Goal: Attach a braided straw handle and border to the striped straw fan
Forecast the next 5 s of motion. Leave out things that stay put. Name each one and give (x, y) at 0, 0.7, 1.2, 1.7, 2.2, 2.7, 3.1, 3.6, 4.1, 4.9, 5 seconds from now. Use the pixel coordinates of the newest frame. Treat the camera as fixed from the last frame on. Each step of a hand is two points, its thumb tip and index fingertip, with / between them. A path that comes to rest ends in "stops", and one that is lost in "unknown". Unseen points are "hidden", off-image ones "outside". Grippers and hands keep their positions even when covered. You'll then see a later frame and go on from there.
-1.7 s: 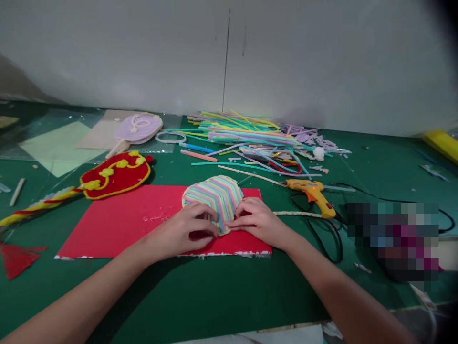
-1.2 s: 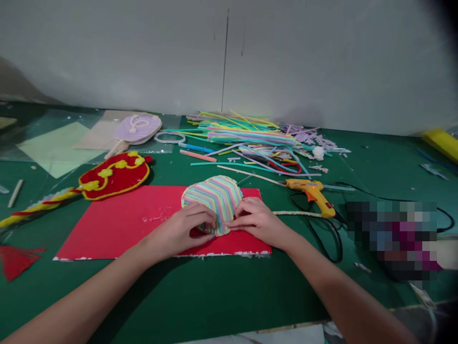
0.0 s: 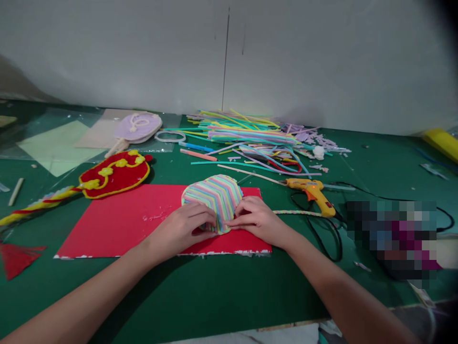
braided pastel strip: (281, 212) (281, 213) (274, 205) (276, 195) (271, 195) stops
left hand: (216, 233)/(215, 230) (214, 232)/(225, 219) stops
right hand: (236, 223)/(225, 227) (233, 228)/(226, 223) (235, 225)/(233, 225) (242, 214)/(239, 215) (237, 220)/(233, 214) (234, 220)/(232, 217) (234, 221)/(232, 217) (236, 226)/(232, 217) (236, 229)/(232, 218) stops

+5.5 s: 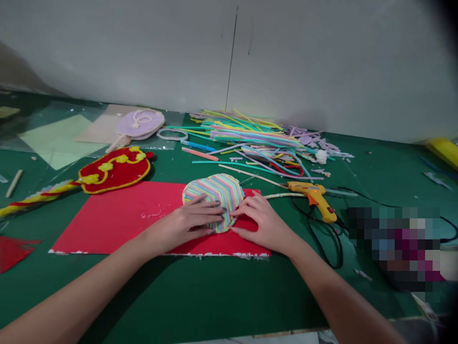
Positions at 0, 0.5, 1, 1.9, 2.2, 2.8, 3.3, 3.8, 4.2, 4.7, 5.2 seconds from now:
left hand: (210, 229)/(225, 218) (209, 229)/(225, 218) (210, 228)/(225, 218) (211, 229)/(223, 220) (211, 228)/(224, 220) (210, 226)/(223, 220) (208, 224)/(220, 216) (208, 222)/(218, 215) (208, 221)/(218, 215) (206, 222)/(217, 214) (202, 214)/(207, 214)

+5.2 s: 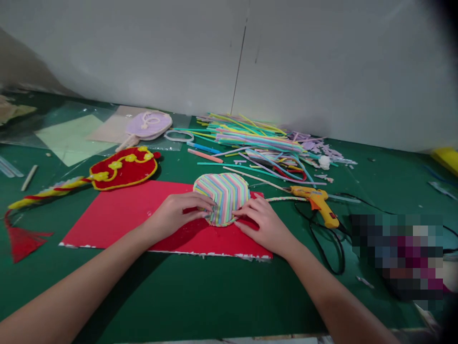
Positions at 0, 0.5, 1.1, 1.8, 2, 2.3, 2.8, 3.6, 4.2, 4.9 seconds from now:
pastel striped fan: (222, 198) (221, 197) (221, 197) (217, 197) (219, 198) (219, 198) (221, 197) (226, 191) (232, 194) (228, 194)
braided pastel strip: (272, 199) (275, 202) (273, 208) (270, 208) (259, 214) (259, 214) (269, 211) (264, 211) (263, 214) (271, 230)
left hand: (207, 214)/(212, 214) (203, 205)/(207, 207) (208, 212)/(204, 213) (204, 212)/(201, 215) (178, 184)/(182, 191) (177, 184)/(176, 185) (198, 210)/(193, 203) (222, 198)/(217, 188) (218, 204)/(218, 204) (212, 221)/(227, 210)
right hand: (238, 223)/(233, 216) (245, 214)/(238, 211) (226, 223)/(224, 216) (226, 211)/(223, 213) (254, 197)/(251, 197) (272, 193)/(277, 199) (265, 204)/(266, 204) (261, 210)/(258, 211) (257, 215)/(252, 217) (318, 198)/(320, 208)

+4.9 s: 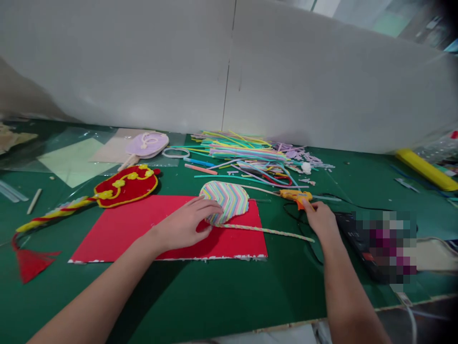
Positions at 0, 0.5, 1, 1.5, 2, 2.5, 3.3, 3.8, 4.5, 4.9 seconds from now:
pastel striped fan: (224, 202) (223, 202) (224, 202) (227, 200) (230, 204) (223, 200) (215, 195) stops
braided pastel strip: (263, 230) (263, 230) (263, 230) (265, 229) (269, 230) (257, 220) (243, 209) stops
yellow hot glue gun: (298, 197) (324, 184) (280, 177) (260, 187) (259, 185) (265, 185) (256, 192) stops
left hand: (211, 226)/(224, 216) (213, 229)/(223, 214) (199, 207)/(213, 199) (205, 209)/(211, 191) (210, 208)/(227, 206) (212, 210)/(225, 208) (207, 205)/(215, 201) stops
right hand: (303, 200)/(307, 208) (327, 192)/(325, 198) (284, 196)/(283, 189) (262, 201)/(259, 195) (259, 201)/(259, 197) (262, 199)/(265, 194) (257, 206)/(261, 202) (259, 206)/(261, 204) stops

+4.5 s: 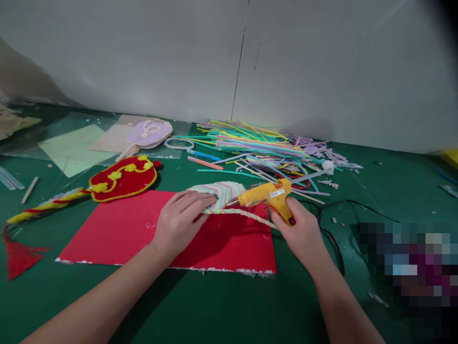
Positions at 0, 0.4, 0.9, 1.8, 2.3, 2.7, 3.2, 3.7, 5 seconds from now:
pastel striped fan: (217, 196) (218, 196) (219, 196) (219, 197) (230, 210) (229, 209) (227, 210) (227, 209) (227, 206)
braided pastel strip: (252, 216) (252, 215) (253, 215) (255, 214) (266, 246) (269, 258) (261, 255) (256, 241) (272, 233)
yellow hot glue gun: (270, 195) (271, 194) (274, 193) (279, 191) (306, 185) (299, 193) (300, 199) stops
left hand: (207, 208)/(216, 204) (207, 209)/(216, 205) (208, 209)/(217, 206) (206, 209)/(214, 205) (212, 219)/(226, 223) (213, 235)/(228, 222) (223, 243)/(229, 233) (222, 240)/(227, 233) (224, 235)/(233, 230)
right hand: (274, 212)/(276, 210) (275, 211)/(276, 208) (277, 209)/(277, 204) (284, 207)/(284, 204) (295, 197)/(307, 198) (298, 197)/(309, 197) (252, 251)/(254, 246) (253, 242)/(252, 242) (246, 231)/(249, 236)

